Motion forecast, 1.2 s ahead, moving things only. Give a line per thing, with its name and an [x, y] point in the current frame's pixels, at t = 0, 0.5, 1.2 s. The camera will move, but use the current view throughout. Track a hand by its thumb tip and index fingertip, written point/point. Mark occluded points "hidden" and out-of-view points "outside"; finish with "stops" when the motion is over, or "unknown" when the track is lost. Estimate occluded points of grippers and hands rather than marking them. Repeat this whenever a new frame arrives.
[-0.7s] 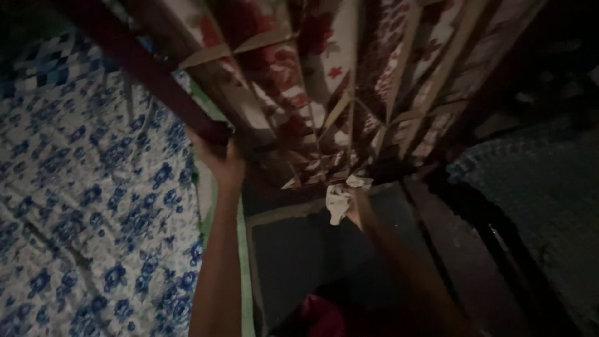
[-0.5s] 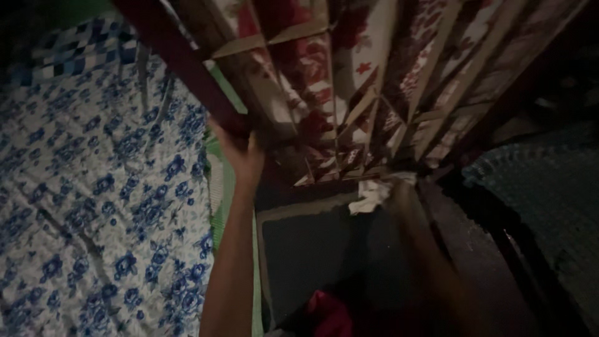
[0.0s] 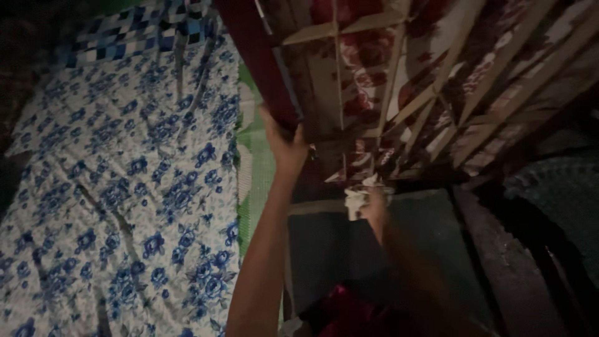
white crumpled cloth: [362, 198] [318, 209] [315, 169]
right hand: [363, 186]/[357, 188] [315, 206]/[316, 209] [296, 183]/[297, 171]

